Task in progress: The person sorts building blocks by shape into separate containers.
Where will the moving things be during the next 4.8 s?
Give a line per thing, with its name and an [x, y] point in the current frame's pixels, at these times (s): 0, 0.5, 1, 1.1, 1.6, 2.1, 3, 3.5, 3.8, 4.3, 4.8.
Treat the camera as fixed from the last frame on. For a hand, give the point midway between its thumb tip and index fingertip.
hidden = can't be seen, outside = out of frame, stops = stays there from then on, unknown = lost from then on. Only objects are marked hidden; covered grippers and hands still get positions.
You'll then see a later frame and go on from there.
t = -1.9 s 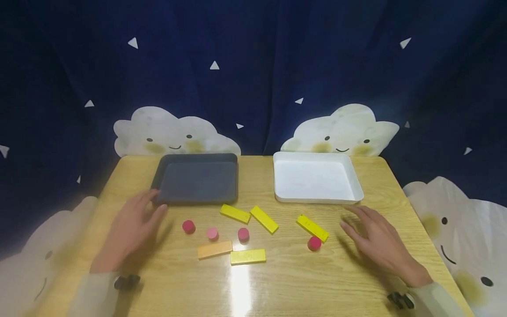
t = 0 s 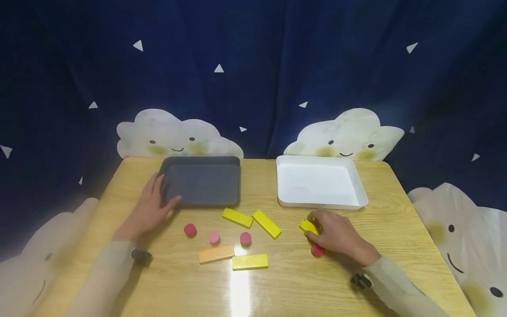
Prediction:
yellow rectangular block: [311, 229] [311, 229] [310, 230] [310, 229] [310, 225] [303, 216] [257, 184] [232, 177] [220, 176] [215, 171] [198, 170]
right hand: [309, 228] [311, 229] [310, 228] [309, 228] [308, 224] [302, 214] [257, 184] [232, 177] [220, 176] [214, 171] [199, 170]

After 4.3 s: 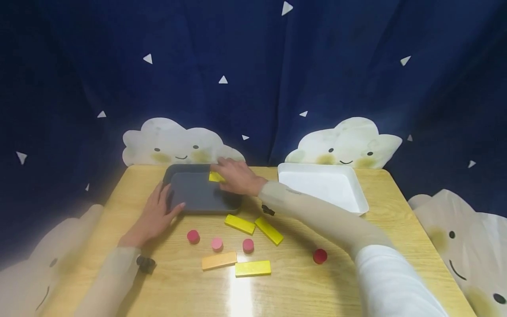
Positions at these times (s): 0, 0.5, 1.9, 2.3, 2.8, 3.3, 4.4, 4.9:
yellow rectangular block: [218, 177] [202, 176] [193, 177] [193, 177] [196, 176] [202, 177] stops
right hand: [217, 177] [202, 176] [195, 173] [195, 172] [197, 174] [202, 175] [246, 195] [263, 209]

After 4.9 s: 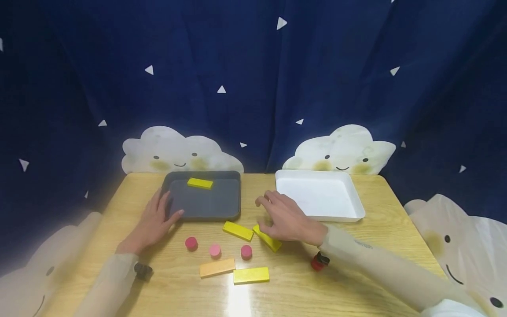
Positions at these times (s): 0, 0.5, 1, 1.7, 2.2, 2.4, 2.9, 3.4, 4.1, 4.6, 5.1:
yellow rectangular block: [251, 276] [251, 276] [251, 276] [251, 276] [249, 276] [249, 276] [249, 276] [252, 277] [259, 276] [262, 272] [263, 261]
right hand: [261, 214] [264, 234] [262, 255] [255, 276] [253, 276] [254, 275] [252, 275] [256, 278] [264, 275] [267, 271] [269, 260]

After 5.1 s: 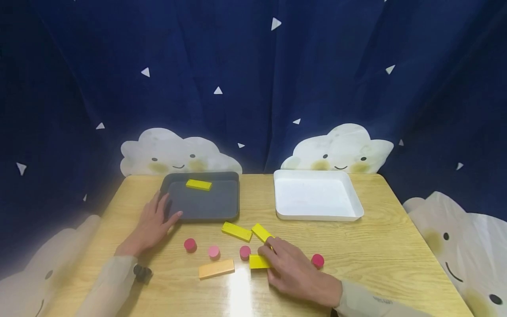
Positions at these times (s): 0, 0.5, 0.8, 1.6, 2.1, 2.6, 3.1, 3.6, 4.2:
yellow rectangular block: [261, 262] [261, 250] [259, 239] [249, 204] [234, 187] [225, 180] [218, 178] [218, 180] [217, 183]
right hand: [267, 260] [267, 248] [267, 238] [254, 203] [240, 188] [231, 180] [222, 178] stops

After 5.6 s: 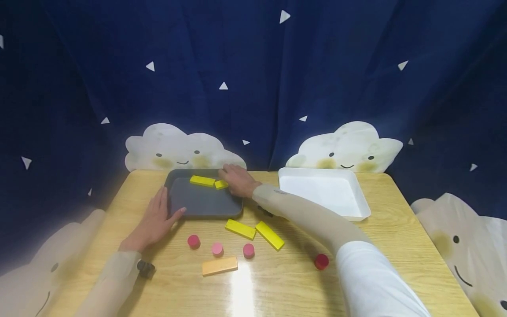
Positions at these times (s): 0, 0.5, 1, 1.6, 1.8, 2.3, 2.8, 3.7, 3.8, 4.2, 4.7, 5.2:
right hand: [228, 180] [230, 178] [231, 181] [240, 185] [243, 187] [246, 194] [257, 205] [267, 222] [268, 224] [267, 230] [268, 233] [270, 234]

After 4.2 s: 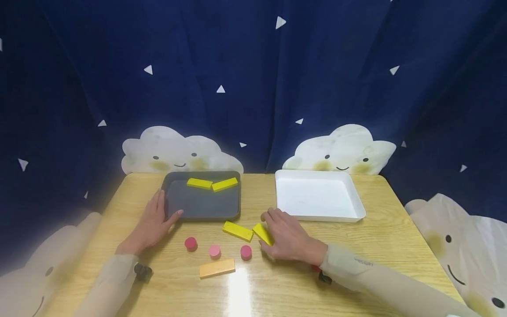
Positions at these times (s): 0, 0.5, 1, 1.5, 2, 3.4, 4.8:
yellow rectangular block: [265, 235] [264, 235] [262, 234] [263, 233] [264, 236] [273, 242] [253, 224]
right hand: [264, 231] [266, 234] [267, 235] [269, 235] [271, 238] [278, 241] [256, 222]

